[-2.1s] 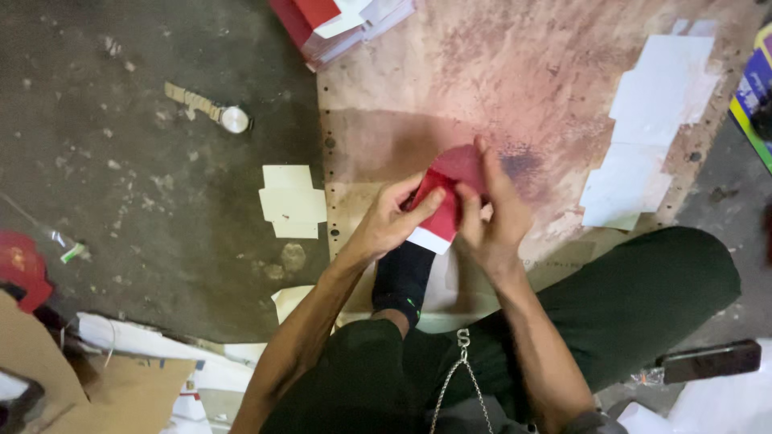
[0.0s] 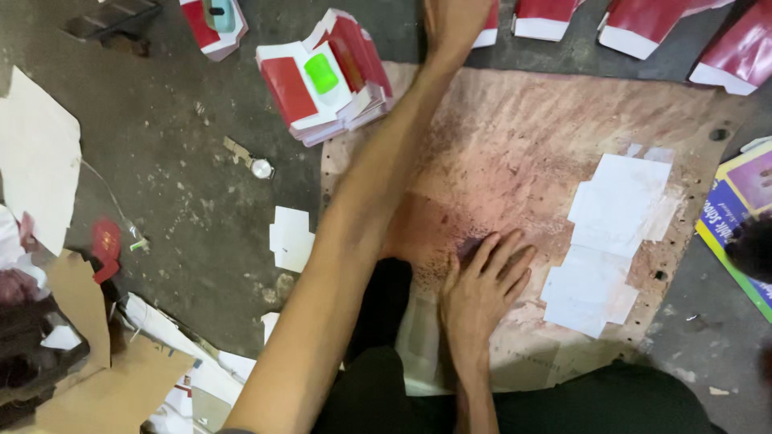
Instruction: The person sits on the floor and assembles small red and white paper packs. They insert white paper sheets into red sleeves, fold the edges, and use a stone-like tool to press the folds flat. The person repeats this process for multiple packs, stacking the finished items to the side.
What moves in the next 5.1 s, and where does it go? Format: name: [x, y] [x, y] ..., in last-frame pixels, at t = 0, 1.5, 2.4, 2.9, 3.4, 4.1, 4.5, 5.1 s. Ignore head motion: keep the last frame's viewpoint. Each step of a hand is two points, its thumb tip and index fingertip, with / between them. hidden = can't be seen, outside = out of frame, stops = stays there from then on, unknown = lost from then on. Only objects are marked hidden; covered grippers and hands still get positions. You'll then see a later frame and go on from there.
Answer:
red and white stack of folded paper packs: [482, 24] [392, 26] hidden hidden hidden hidden hidden hidden
bundle of red and white paper blanks: hidden [198, 96] [460, 267] [458, 258] [450, 253] [438, 252] [451, 258] [439, 272]
left hand: outside [218, 122]/[173, 107] [444, 263]/[457, 242] [450, 249]/[456, 228] [445, 254]/[451, 244] [439, 267]/[439, 257] [446, 275]/[443, 269] [434, 288]/[440, 278]
right hand: [455, 257]/[499, 236] [373, 198]/[383, 178] [454, 265]/[509, 239] [463, 255]/[479, 243] [464, 270]/[468, 259] [668, 310]/[693, 307] [644, 300]/[690, 280] [578, 313]/[567, 314]

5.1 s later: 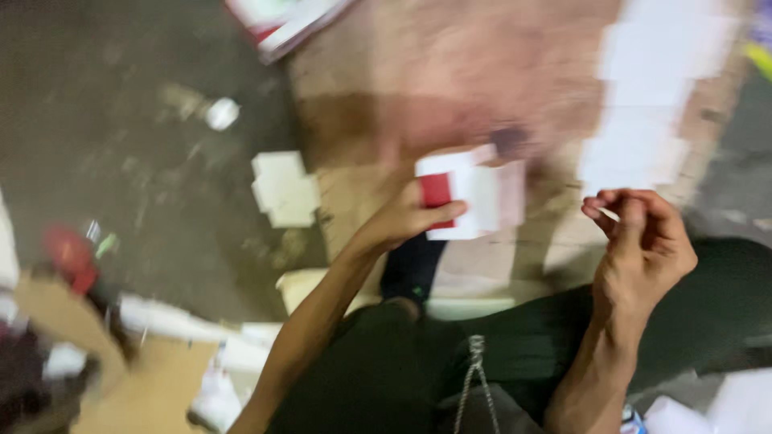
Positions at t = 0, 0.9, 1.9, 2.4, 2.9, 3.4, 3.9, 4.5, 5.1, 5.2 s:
bundle of red and white paper blanks: [466, 193] [459, 180] [516, 171] [574, 143] [588, 130] [586, 139] [562, 144] [581, 160] [582, 143] [579, 148]
left hand: [464, 211]/[467, 199] [455, 196]/[459, 173] [490, 190]/[485, 177] [536, 164]/[542, 134] [539, 175]/[567, 140] [520, 191]/[550, 171] [529, 191]/[567, 154] [524, 197]/[572, 164] [544, 183]/[562, 152] [547, 184]/[569, 154]
right hand: [644, 202]/[630, 206] [481, 199]/[486, 188] [527, 183]/[543, 179] [573, 154]/[620, 147] [567, 153]/[630, 137] [578, 160]/[648, 124] [587, 174]/[656, 145] outside outside outside

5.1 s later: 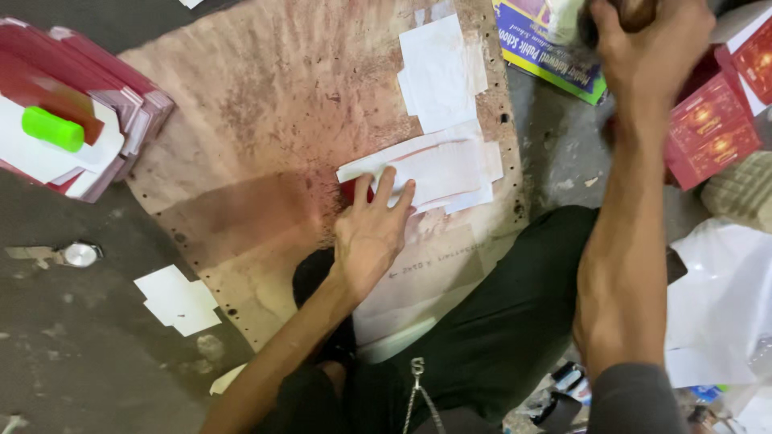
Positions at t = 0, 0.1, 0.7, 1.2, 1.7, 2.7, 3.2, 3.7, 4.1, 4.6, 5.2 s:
bundle of red and white paper blanks: [422, 171] [422, 176] [412, 173] [408, 166] [410, 171] [410, 185] [410, 175] [409, 171] [414, 176] [407, 164] [418, 169]
round black and brown pressing stone: [621, 14] [599, 35] [418, 191] [463, 147] [484, 198] [453, 166] [486, 152] [462, 195] [472, 192] [432, 188] [439, 171]
left hand: [407, 215]/[410, 184] [410, 214]/[415, 184] [403, 217]/[383, 153] [407, 216]/[375, 153] [400, 210]/[370, 147] [401, 222]/[394, 169] [386, 211]/[422, 187] [378, 209]/[418, 177] [385, 211]/[423, 176] [405, 202]/[381, 138] [409, 207]/[387, 148]
right hand: [597, 36]/[626, 22] [586, 44]/[618, 23] [422, 202]/[449, 163] [454, 179]/[477, 146] [458, 202]/[487, 166] [442, 185]/[464, 158] [467, 157]/[486, 123] [448, 183]/[469, 150] [462, 185]/[502, 158] [425, 191]/[457, 161] [421, 187]/[439, 155]

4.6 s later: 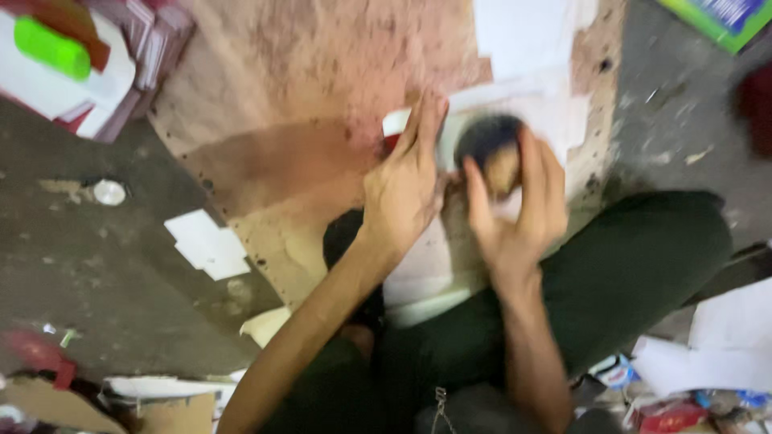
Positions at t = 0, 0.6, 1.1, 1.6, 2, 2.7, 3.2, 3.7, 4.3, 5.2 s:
bundle of red and white paper blanks: [464, 121] [478, 128] [468, 129] [477, 142] [481, 148] [500, 143] [527, 137] [522, 130] [423, 224] [381, 206]
small stack of red and white paper blanks: hidden hidden hidden hidden hidden [407, 128] [310, 84] stops
round black and brown pressing stone: [493, 154] [505, 132] [536, 144] [606, 86] [668, 34] stops
left hand: [455, 166]/[438, 84] [458, 173]/[444, 99] [436, 170]/[482, 139] [457, 174]/[452, 130] [455, 168]/[448, 143] [378, 127]/[384, 102] [481, 144]/[501, 82] [476, 125]/[495, 78] [406, 244]/[411, 209] [349, 233]/[342, 202]
right hand: [483, 158]/[534, 124] [479, 151]/[510, 113] [513, 138]/[567, 107] unknown

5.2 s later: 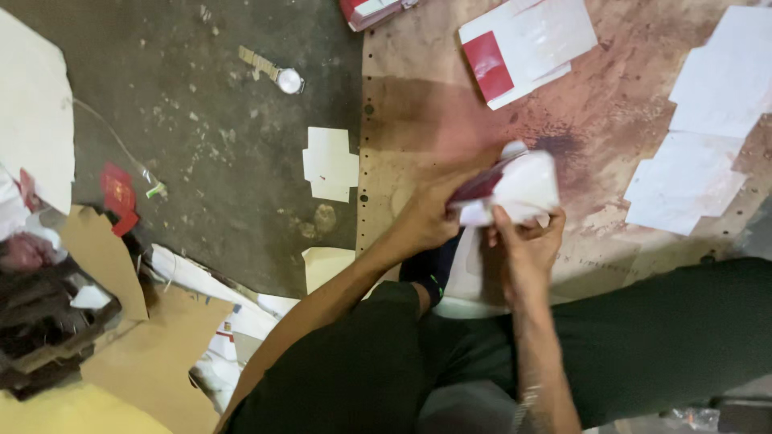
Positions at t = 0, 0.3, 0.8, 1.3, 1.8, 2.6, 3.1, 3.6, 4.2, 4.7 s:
bundle of red and white paper blanks: [507, 190] [488, 211] [493, 203] [494, 191] [481, 202] [461, 183] [450, 171] [456, 164] [463, 163] [462, 151]
single folded red and white paper pack: [516, 149] [509, 154] [498, 161] [505, 143] [506, 158] [513, 177] [515, 186] [515, 186] hidden hidden
left hand: [470, 202]/[479, 172] [460, 206]/[455, 203] [459, 206]/[455, 202] [467, 201]/[467, 193] [454, 196]/[451, 183] [431, 187]/[435, 159] [420, 183]/[428, 155] [426, 181]/[430, 157] [463, 208]/[454, 174] [457, 194]/[449, 176]
right hand: [508, 220]/[543, 203] [522, 225]/[524, 214] [509, 228]/[517, 222] [510, 227]/[513, 211] [509, 226]/[516, 211] [496, 215]/[516, 199] [561, 224]/[575, 217] [510, 218]/[532, 204] [511, 207]/[515, 193] [513, 206]/[508, 194]

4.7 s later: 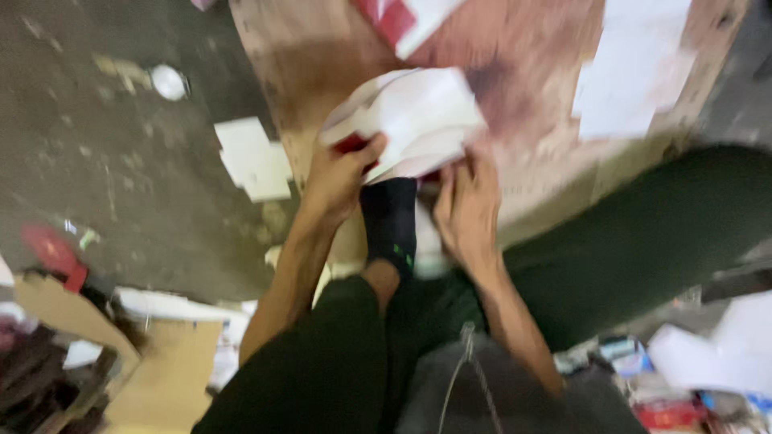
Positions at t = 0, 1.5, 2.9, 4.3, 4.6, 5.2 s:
bundle of red and white paper blanks: [404, 124] [400, 134] [403, 177] [417, 165] [412, 160] [391, 159]
left hand: [408, 171]/[398, 153] [397, 166]/[388, 155] [367, 178]/[365, 157] [396, 173]/[391, 159] [401, 180]/[377, 151] [393, 167]/[387, 168]
right hand: [462, 177]/[457, 164] [454, 201]/[458, 183] [457, 189]/[480, 169] [456, 202]/[456, 186] [449, 184]/[453, 163] [452, 213]/[455, 191]

